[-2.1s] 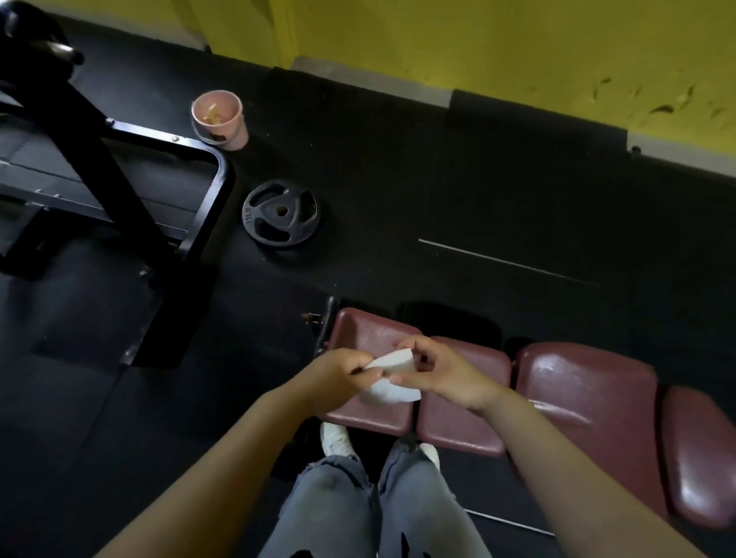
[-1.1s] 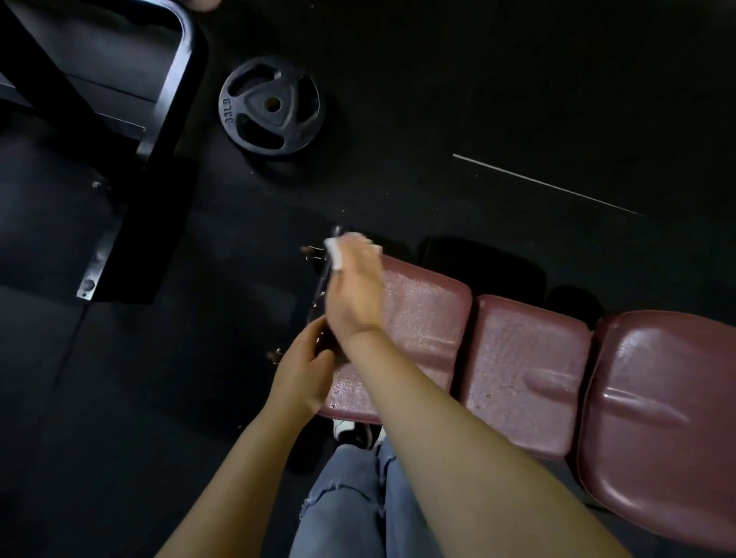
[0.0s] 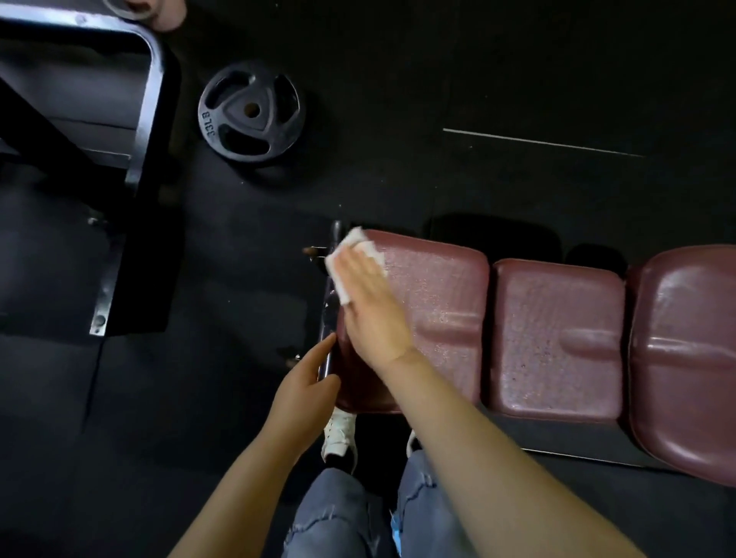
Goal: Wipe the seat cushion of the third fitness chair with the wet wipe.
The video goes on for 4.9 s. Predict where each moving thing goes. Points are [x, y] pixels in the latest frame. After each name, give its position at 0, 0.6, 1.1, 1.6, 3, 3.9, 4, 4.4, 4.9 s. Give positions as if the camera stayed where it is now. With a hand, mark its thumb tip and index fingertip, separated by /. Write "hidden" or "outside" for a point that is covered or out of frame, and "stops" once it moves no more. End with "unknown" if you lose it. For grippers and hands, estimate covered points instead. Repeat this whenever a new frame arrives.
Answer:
white wet wipe: [354, 262] [338, 297] [385, 296] [407, 328] [480, 382] [421, 395] [400, 392] [365, 396] [343, 375]
left hand: [328, 384]/[335, 331] [319, 380]/[340, 335] [316, 383]/[343, 344] [313, 392]/[345, 342] [321, 360]/[343, 337] [319, 357]/[335, 336] [320, 358]/[338, 338] [328, 363]/[347, 344] [312, 364]/[335, 344]
right hand: [356, 297]/[335, 257] [358, 329]/[325, 290] [360, 323]/[358, 302] [397, 355]/[390, 329] [474, 427]/[481, 385] [402, 431]/[415, 385] [382, 425]/[394, 380] [383, 424]/[358, 397] [351, 405]/[332, 396]

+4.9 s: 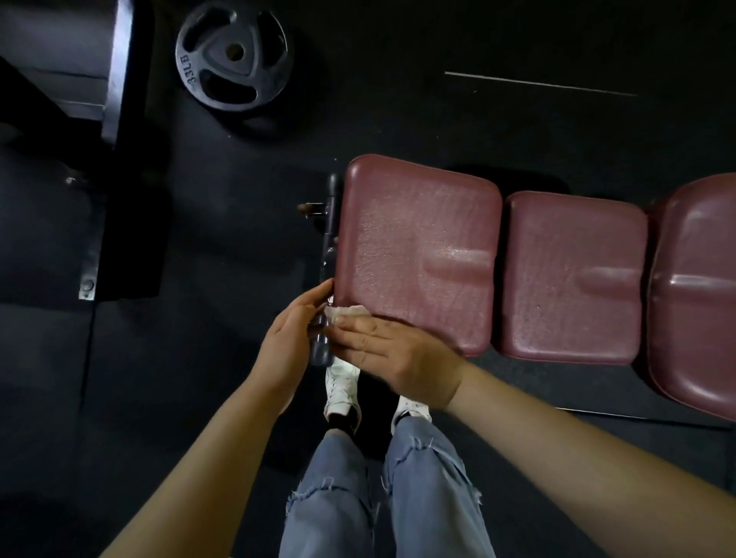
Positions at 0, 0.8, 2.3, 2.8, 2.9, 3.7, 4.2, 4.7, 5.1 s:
white wet wipe: [346, 316] [365, 226] [434, 235] [461, 177] [458, 245] [474, 305] [494, 274] [485, 350] [545, 342]
left hand: [311, 304]/[336, 284] [310, 302]/[335, 280] [359, 296]/[355, 239] [375, 300]/[358, 237] [381, 304]/[359, 241] [396, 305]/[360, 236] [399, 307]/[362, 236] [379, 301]/[363, 236] [393, 317]/[397, 249]
right hand: [355, 347]/[335, 338] [389, 246]/[361, 229] [441, 257]/[442, 256] [468, 181]/[469, 180] [460, 264]/[460, 268] [473, 321]/[471, 319] [491, 288]/[492, 293] [485, 356]/[486, 361] [557, 339]/[559, 338]

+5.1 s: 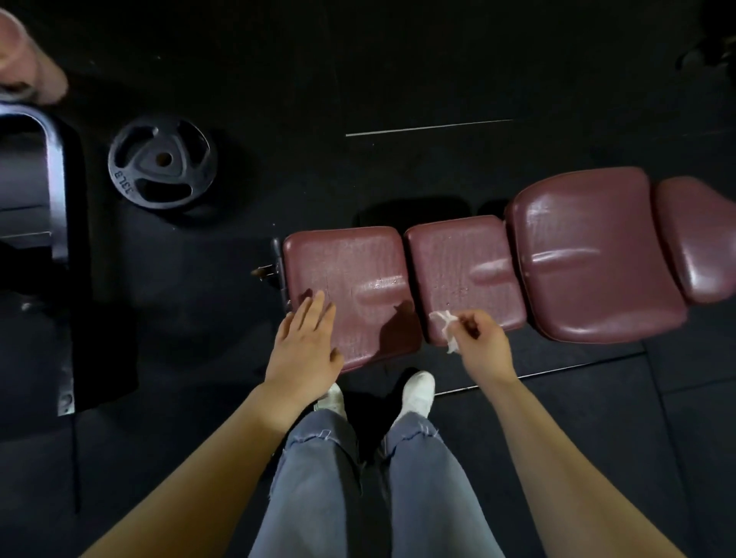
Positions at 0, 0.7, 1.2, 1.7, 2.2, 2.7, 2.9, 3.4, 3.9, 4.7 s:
white wet wipe: [446, 328] [509, 268] [498, 216] [417, 226] [411, 247] [425, 258] [496, 245] [462, 267] [463, 298] [525, 304]
left hand: [339, 342]/[330, 295] [431, 312]/[416, 277] [434, 301]/[420, 274] [433, 312]/[415, 277] [433, 315]/[419, 279] [432, 322]/[421, 289] [433, 318]/[420, 288] [431, 319]/[420, 285] [419, 335]/[417, 302] [419, 341]/[417, 308]
right hand: [453, 324]/[453, 323] [513, 265]/[515, 263] [507, 214]/[508, 213] [432, 231]/[423, 227] [421, 263]/[409, 255] [429, 270]/[425, 268] [501, 254]/[498, 252] [473, 272]/[471, 273] [477, 304]/[472, 303] [523, 315]/[522, 314]

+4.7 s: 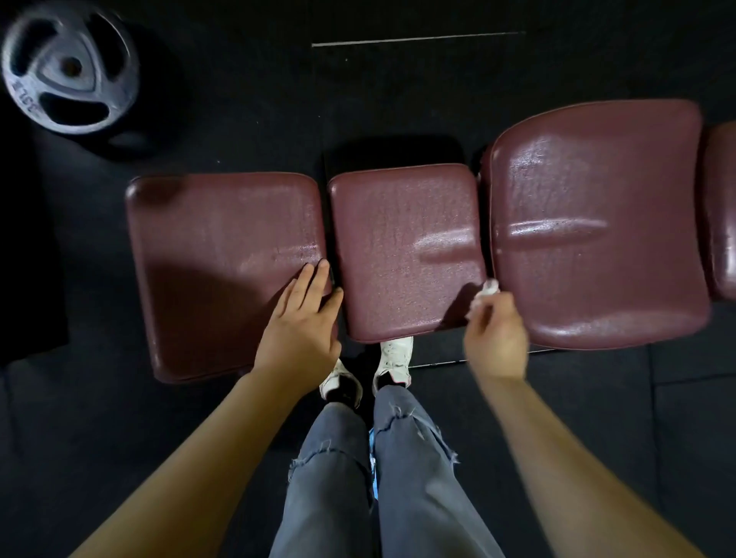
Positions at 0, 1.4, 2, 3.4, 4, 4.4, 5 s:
white wet wipe: [485, 293] [343, 152] [360, 173] [433, 282] [453, 274] [453, 233] [465, 176]
left hand: [330, 335]/[335, 290] [321, 324]/[314, 276] [335, 323]/[331, 280] [339, 322]/[335, 274] [337, 330]/[335, 275] [339, 322]/[335, 276] [341, 319]/[336, 276]
right hand: [480, 308]/[480, 306] [356, 158]/[351, 151] [374, 177]/[378, 175] [438, 289]/[439, 293] [452, 289]/[453, 288] [458, 242]/[458, 242] [468, 181]/[473, 182]

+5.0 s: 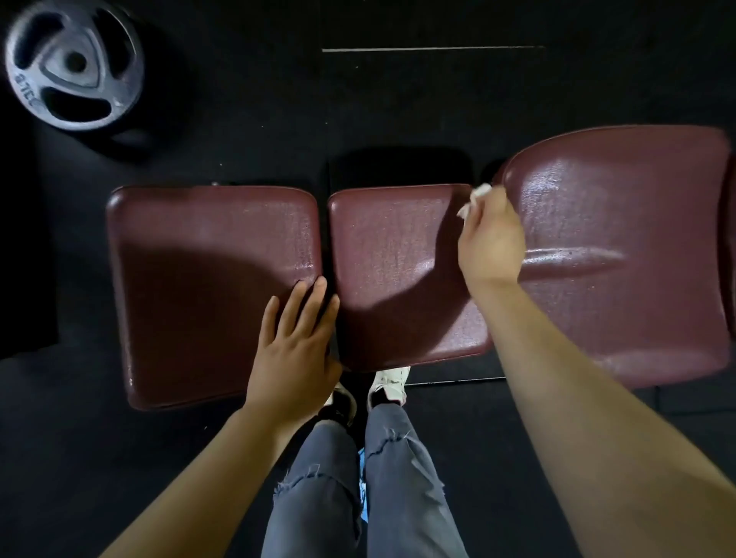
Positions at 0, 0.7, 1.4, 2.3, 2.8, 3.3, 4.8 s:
white wet wipe: [475, 199] [480, 374] [616, 327] [734, 139] [513, 159] [640, 122] [529, 213]
left hand: [334, 348]/[331, 299] [337, 354]/[338, 292] [484, 333]/[490, 269] [527, 287]/[508, 234] [517, 302]/[493, 256] [523, 283]/[505, 234] [526, 295]/[508, 241]
right hand: [478, 204]/[483, 205] [489, 364]/[490, 367] [630, 314]/[633, 321] outside [523, 179]/[513, 159] [647, 138]/[638, 127] [544, 240]/[527, 215]

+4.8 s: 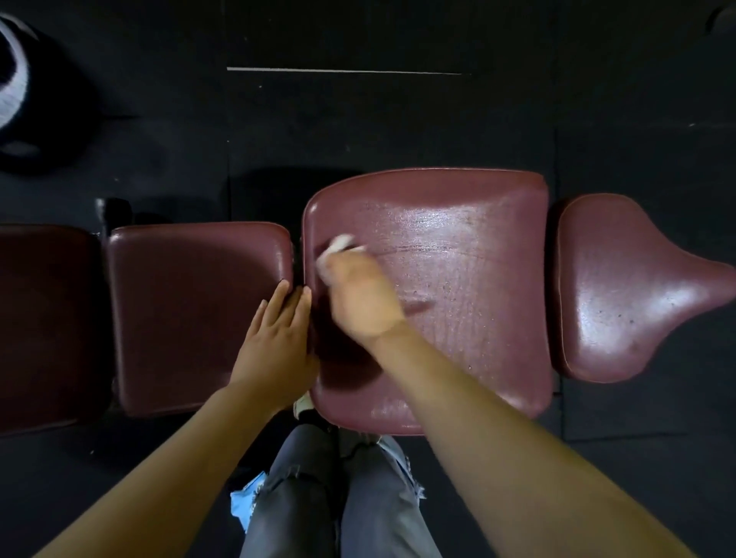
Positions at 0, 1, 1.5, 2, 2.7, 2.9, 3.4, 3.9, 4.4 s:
white wet wipe: [335, 252] [542, 298] [412, 292] [298, 341] [325, 365] [521, 361] [330, 393] [444, 388] [463, 400]
left hand: [319, 338]/[307, 281] [307, 397]/[301, 343] [303, 418]/[303, 358] [304, 416]/[307, 354] [292, 419]/[307, 356] [291, 417]/[305, 354] [296, 411]/[305, 353] [290, 415]/[304, 353] [294, 409]/[305, 350]
right hand: [347, 280]/[337, 254] [547, 305]/[544, 302] [425, 306]/[411, 294] [326, 364]/[304, 341] [343, 393]/[328, 381] [527, 383]/[521, 365] [360, 426]/[327, 395] [442, 408]/[436, 395] [481, 428]/[460, 398]

